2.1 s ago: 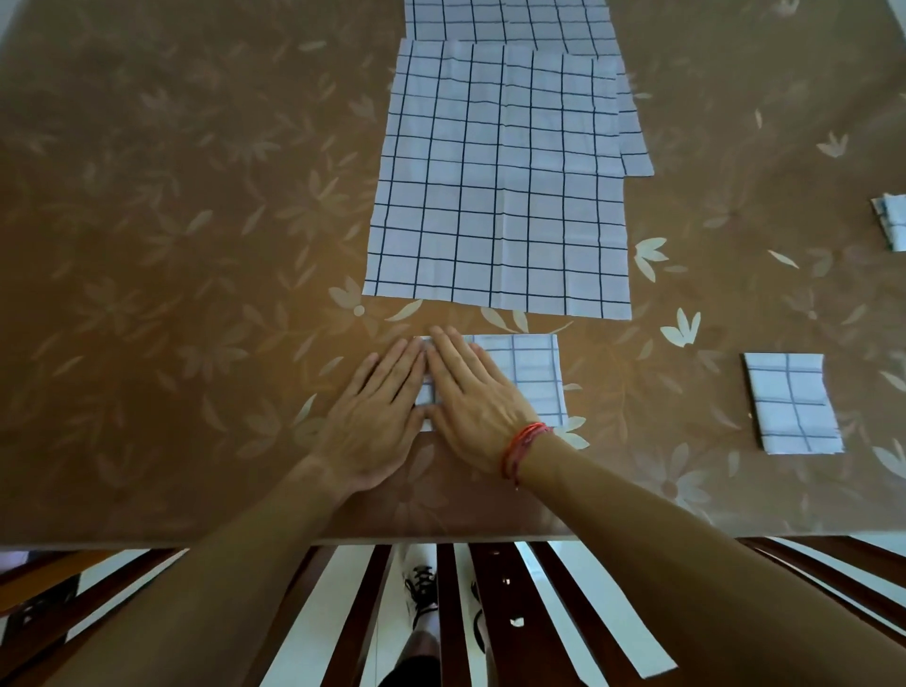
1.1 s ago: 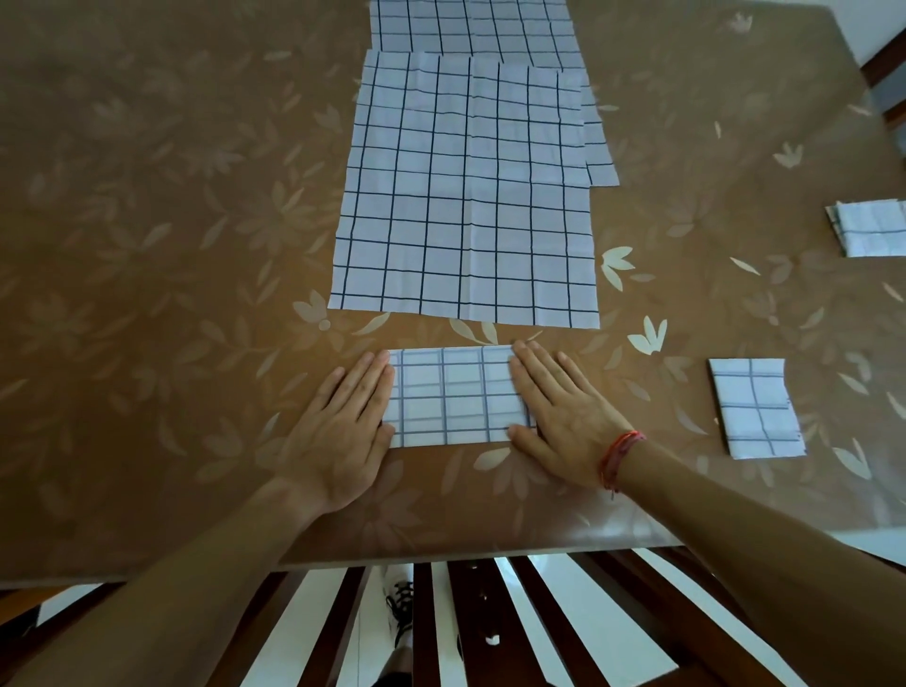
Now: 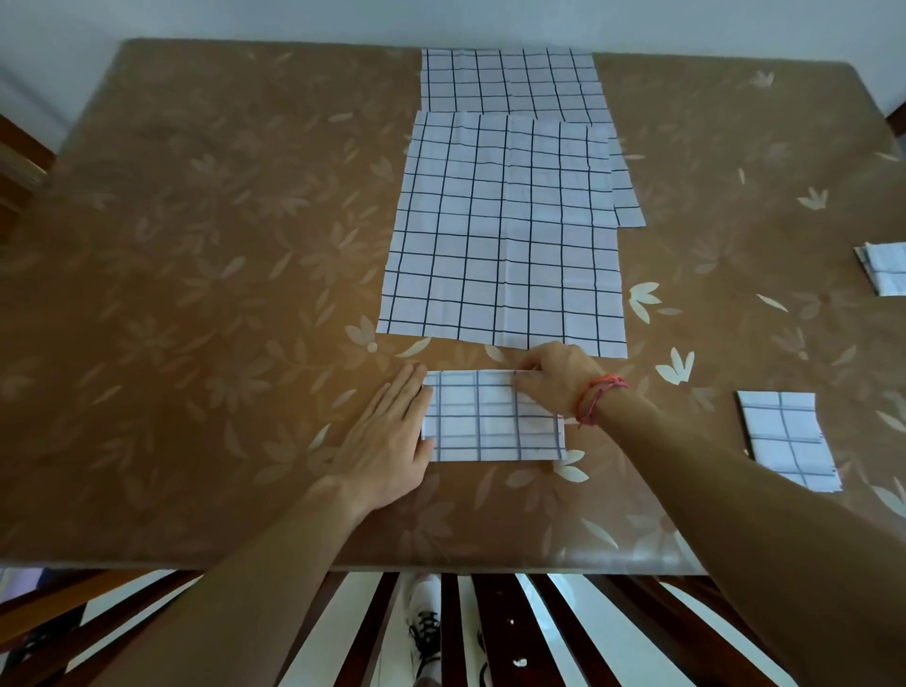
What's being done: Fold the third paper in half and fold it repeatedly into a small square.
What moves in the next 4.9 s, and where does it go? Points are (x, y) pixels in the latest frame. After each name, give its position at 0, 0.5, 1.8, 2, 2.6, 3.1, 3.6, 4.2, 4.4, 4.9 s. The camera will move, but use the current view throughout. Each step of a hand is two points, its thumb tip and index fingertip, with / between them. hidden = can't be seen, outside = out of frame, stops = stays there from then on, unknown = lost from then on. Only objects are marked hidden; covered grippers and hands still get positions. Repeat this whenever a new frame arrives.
left hand: (433, 430)/(430, 378) (465, 487)/(470, 423) (444, 456)/(446, 442) (442, 445)/(438, 422) (437, 428)/(433, 401) (440, 430)/(441, 395) (436, 427)/(439, 389) (432, 432)/(438, 392) (434, 431)/(439, 392) (446, 425)/(454, 370)
right hand: (514, 374)/(510, 374) (535, 411)/(532, 414) (524, 453)/(520, 424) (522, 438)/(529, 421) (515, 413)/(522, 379) (496, 416)/(498, 373) (454, 425)/(449, 382) (517, 424)/(511, 378) (518, 421)/(510, 378) (500, 424)/(489, 349)

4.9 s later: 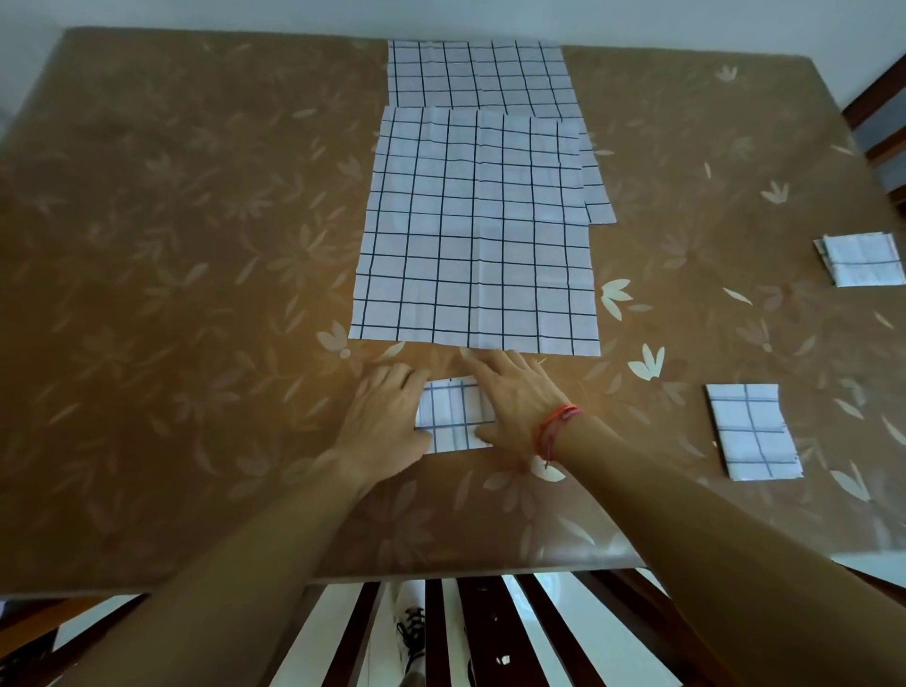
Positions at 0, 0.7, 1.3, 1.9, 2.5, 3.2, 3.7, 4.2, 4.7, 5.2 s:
white grid-patterned paper: (456, 414) (459, 419) (443, 436) (409, 442) (401, 433) stops
left hand: (423, 431)/(429, 375) (436, 401)/(433, 387) (408, 439)/(407, 426) (370, 435)/(367, 429) (367, 428)/(367, 422) (368, 423)/(365, 417) (351, 419)/(355, 408) (363, 441)/(372, 396) (361, 445)/(370, 401) (358, 508)/(368, 466)
right hand: (477, 427)/(464, 353) (475, 379)/(461, 381) (481, 440)/(489, 443) (445, 432)/(447, 440) (432, 424)/(435, 425) (434, 420)/(435, 420) (429, 417)/(436, 404) (373, 446)/(378, 395) (409, 451)/(427, 393) (406, 471)/(419, 391)

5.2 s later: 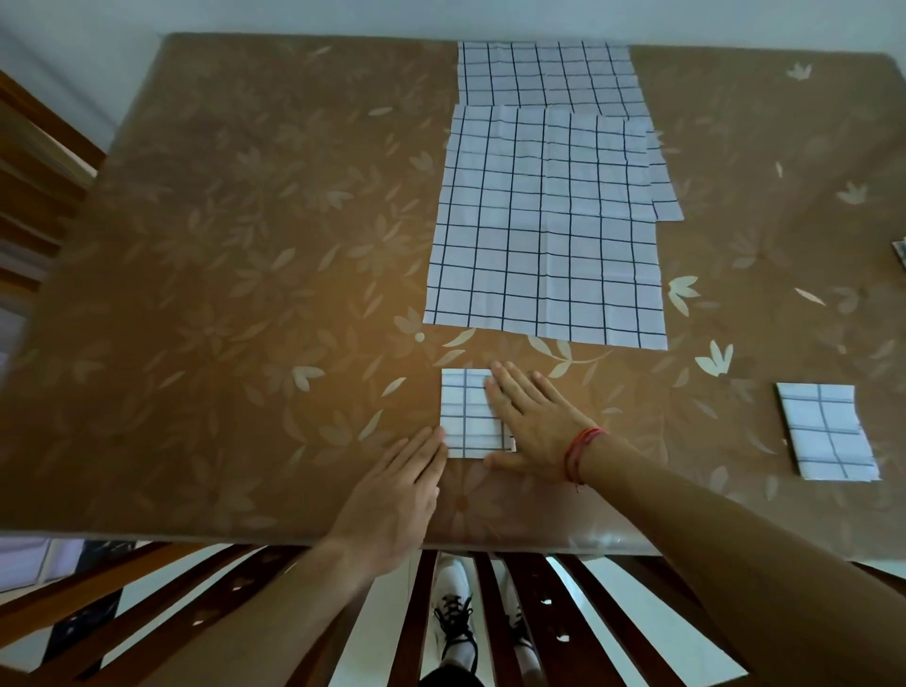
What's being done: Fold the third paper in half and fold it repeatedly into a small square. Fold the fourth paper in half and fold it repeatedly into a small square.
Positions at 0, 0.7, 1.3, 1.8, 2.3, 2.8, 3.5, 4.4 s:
white grid-patterned paper: (548, 222) (548, 222) (548, 222) (548, 222) (548, 222) (548, 222) (559, 221) (638, 270)
left hand: (437, 478)/(443, 442) (428, 395)/(432, 388) (434, 393)/(441, 387) (433, 368)/(447, 361) (489, 323)/(486, 305) (494, 333)/(483, 308) (478, 319)/(489, 307) (532, 310)/(532, 321)
right hand: (481, 448)/(490, 375) (512, 376)/(487, 388) (515, 370)/(488, 387) (533, 365)/(516, 388) (608, 332)/(618, 313) (612, 352)/(611, 316) (661, 349)/(667, 334) (784, 337)/(809, 349)

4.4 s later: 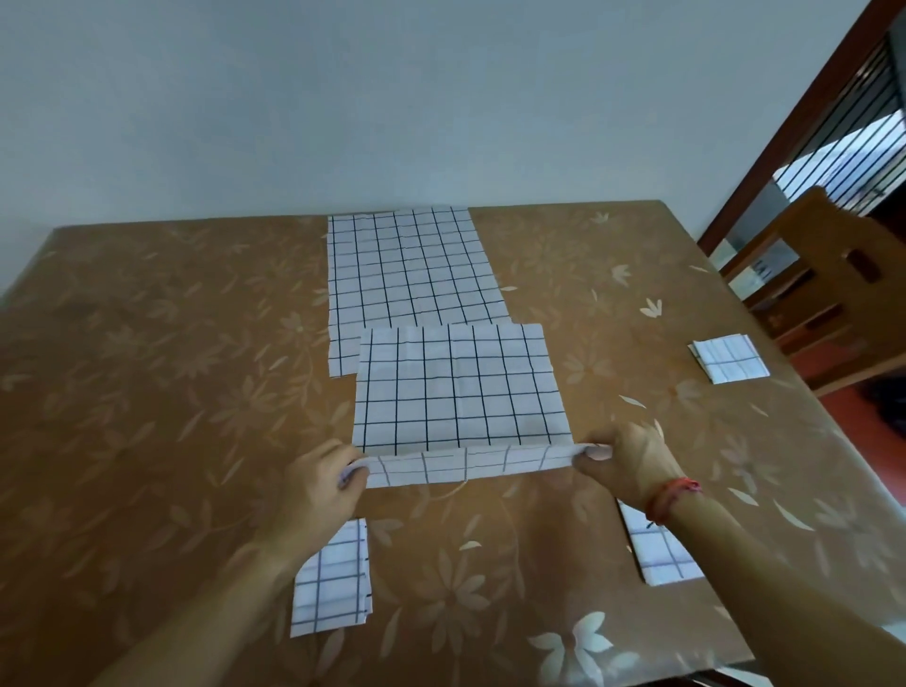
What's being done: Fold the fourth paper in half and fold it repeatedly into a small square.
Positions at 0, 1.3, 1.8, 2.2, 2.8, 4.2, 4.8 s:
white grid-patterned paper: (460, 411) (452, 382) (454, 381) (454, 381) (454, 381) (460, 383) (483, 391)
left hand: (359, 467)/(356, 481) (445, 464)/(441, 442) (436, 458)/(429, 434) (406, 459)/(388, 421) (389, 458)/(362, 420) (390, 461)/(365, 419) (447, 463)/(431, 408)
right hand: (580, 459)/(590, 472) (523, 377)/(540, 353) (446, 465)/(453, 432) (489, 458)/(512, 422) (524, 435)/(542, 415) (546, 368)/(548, 383) (517, 441)/(522, 452)

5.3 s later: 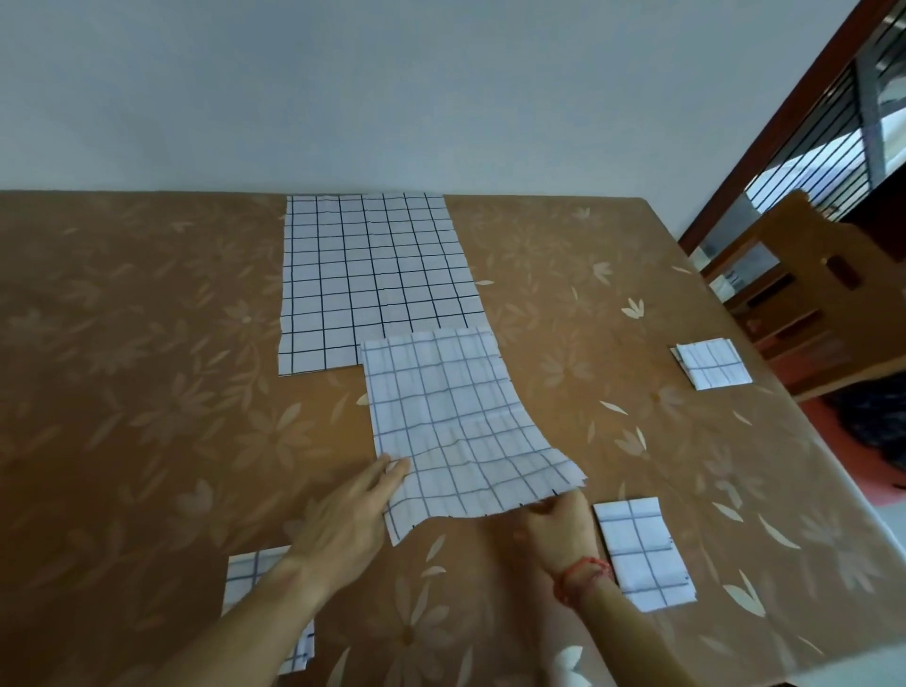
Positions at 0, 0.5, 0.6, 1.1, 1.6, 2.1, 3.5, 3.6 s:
white grid-patterned paper: (453, 428) (442, 469) (440, 454) (449, 422) (445, 427) stops
left hand: (359, 503)/(407, 448) (346, 527)/(366, 500) (355, 504)/(364, 513) (370, 464)/(370, 443) (377, 470)/(384, 450) (395, 523)/(394, 487) (398, 520)/(383, 465) (397, 519)/(382, 465)
right hand: (538, 539)/(532, 540) (523, 533)/(521, 517) (525, 523)/(518, 514) (511, 436)/(517, 436) (498, 444)/(514, 412) (403, 533)/(410, 488) (486, 425)/(529, 419) (488, 429)/(525, 423)

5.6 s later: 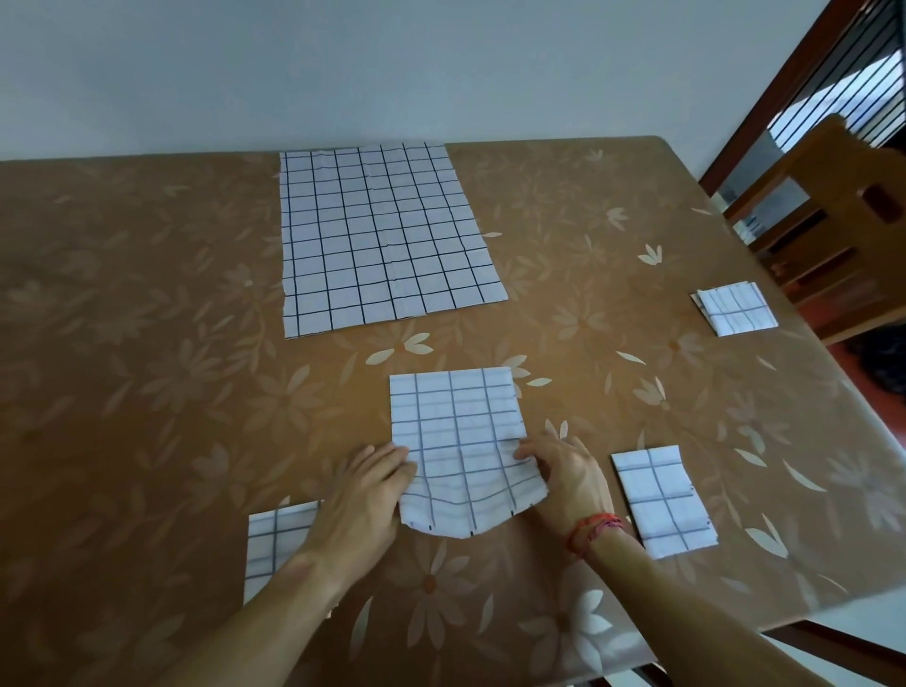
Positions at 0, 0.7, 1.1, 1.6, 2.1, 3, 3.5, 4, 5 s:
white grid-patterned paper: (462, 449) (457, 408) (453, 408) (452, 405) (452, 405) (452, 405) (457, 404) (457, 392) (458, 444)
left hand: (385, 499)/(413, 462) (397, 438)/(391, 418) (395, 437)/(389, 397) (397, 429)/(393, 389) (398, 432)/(394, 386) (400, 433)/(394, 386) (402, 429)/(396, 384) (418, 434)/(413, 381) (415, 490)/(423, 454)
right hand: (523, 474)/(526, 477) (516, 426)/(522, 428) (502, 417)/(515, 392) (406, 425)/(411, 380) (475, 426)/(481, 370) (481, 410)/(477, 344) (470, 379)/(476, 368) (501, 386)/(505, 386) (550, 532)/(549, 503)

